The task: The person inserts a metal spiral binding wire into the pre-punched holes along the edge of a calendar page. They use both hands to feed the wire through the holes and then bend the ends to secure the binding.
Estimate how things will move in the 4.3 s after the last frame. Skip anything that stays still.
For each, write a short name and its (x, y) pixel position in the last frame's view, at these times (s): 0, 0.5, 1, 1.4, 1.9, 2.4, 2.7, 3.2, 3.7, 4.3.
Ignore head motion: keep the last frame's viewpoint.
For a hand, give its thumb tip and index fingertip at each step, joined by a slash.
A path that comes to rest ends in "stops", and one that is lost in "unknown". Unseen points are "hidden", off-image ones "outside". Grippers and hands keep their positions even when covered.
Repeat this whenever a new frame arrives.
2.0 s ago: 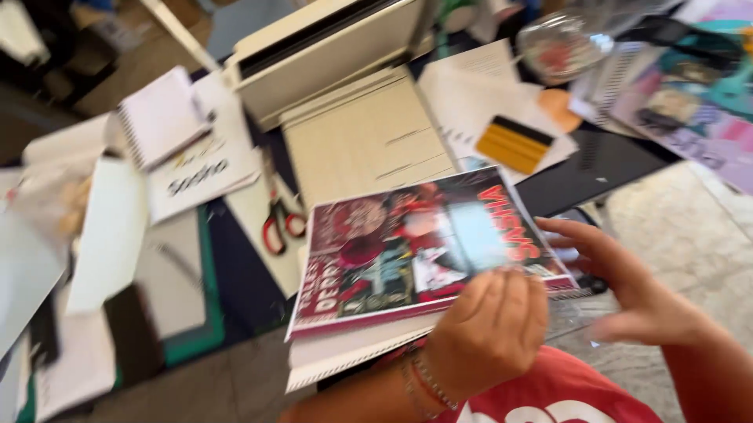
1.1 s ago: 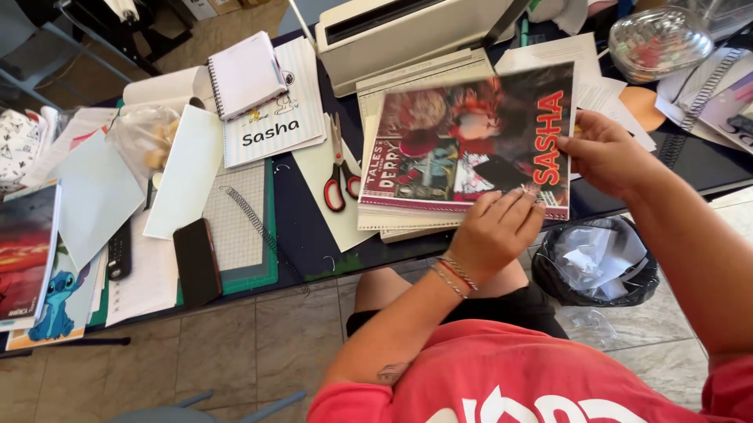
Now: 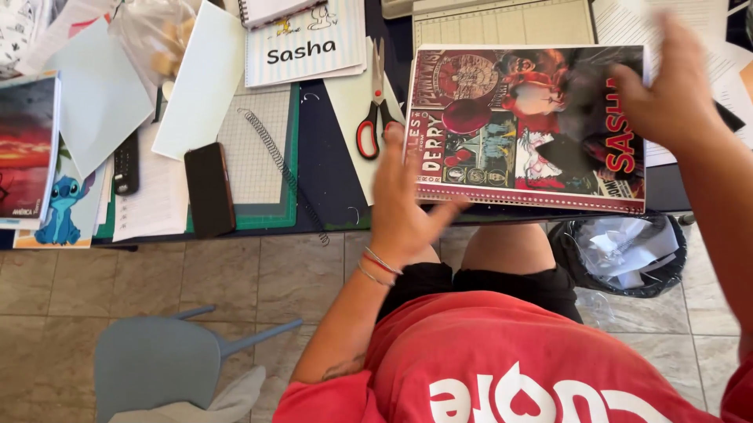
black spiral binding coil: hidden hidden hidden (646, 222) hidden hidden hidden hidden hidden (669, 163)
left hand: (467, 199)/(418, 138) (537, 217)/(551, 160) (541, 215)/(536, 160) (419, 104)/(391, 74) (419, 115)/(410, 87) (538, 194)/(548, 146) (600, 197)/(616, 189) (597, 196)/(612, 185) (603, 167)/(624, 155) (595, 157)/(615, 157)
right hand: (610, 71)/(652, 23) (482, 38)/(499, 37) (480, 63)/(476, 45) (656, 63)/(684, 30) (616, 90)/(611, 69) (620, 232)/(658, 193) (627, 208)/(638, 195) (632, 207)/(635, 202) (653, 176)/(659, 165) (648, 165)/(660, 147)

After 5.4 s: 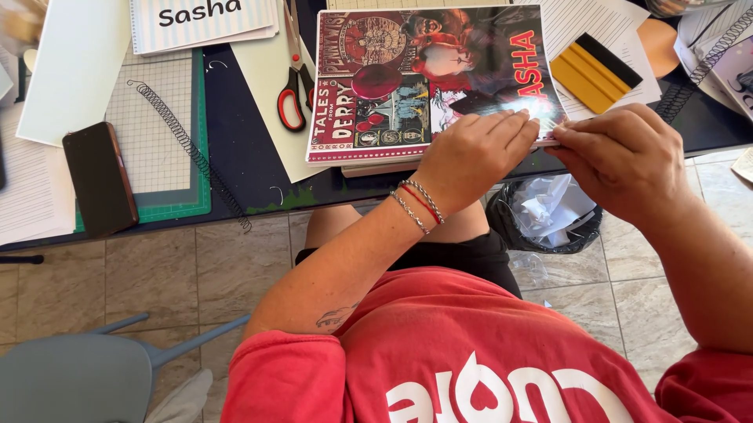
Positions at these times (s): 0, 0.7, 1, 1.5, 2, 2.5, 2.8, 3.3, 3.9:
left hand: (523, 135)/(534, 126) (523, 146)/(535, 129) (522, 149)/(533, 133) (524, 150)/(534, 136) (520, 153)/(531, 141) (519, 153)/(525, 150) (522, 152)/(531, 145) (521, 148)/(530, 144) (522, 137)/(524, 147)
right hand: (549, 144)/(555, 131) (547, 149)/(548, 136) (547, 151)/(544, 137) (546, 152)/(544, 137) (542, 153)/(539, 145) (537, 161)/(545, 147) (544, 153)/(545, 141) stops

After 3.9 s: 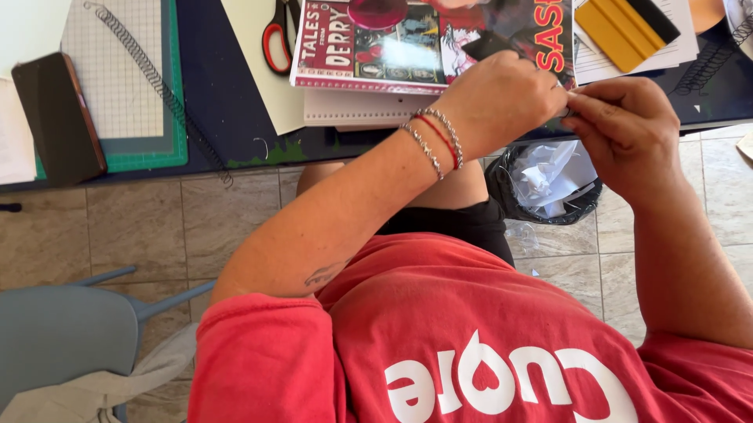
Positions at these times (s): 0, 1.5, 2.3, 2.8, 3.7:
punched page stack with red SASHA cover: (435, 35) (435, 51) (444, 54) (436, 57) outside
left hand: (537, 95)/(539, 107) (537, 99)/(545, 107) (518, 107)/(512, 111) (524, 99)/(526, 96) outside
right hand: (568, 115)/(568, 97) (552, 110)/(560, 107) (556, 111)/(565, 99) (556, 112)/(564, 100) outside

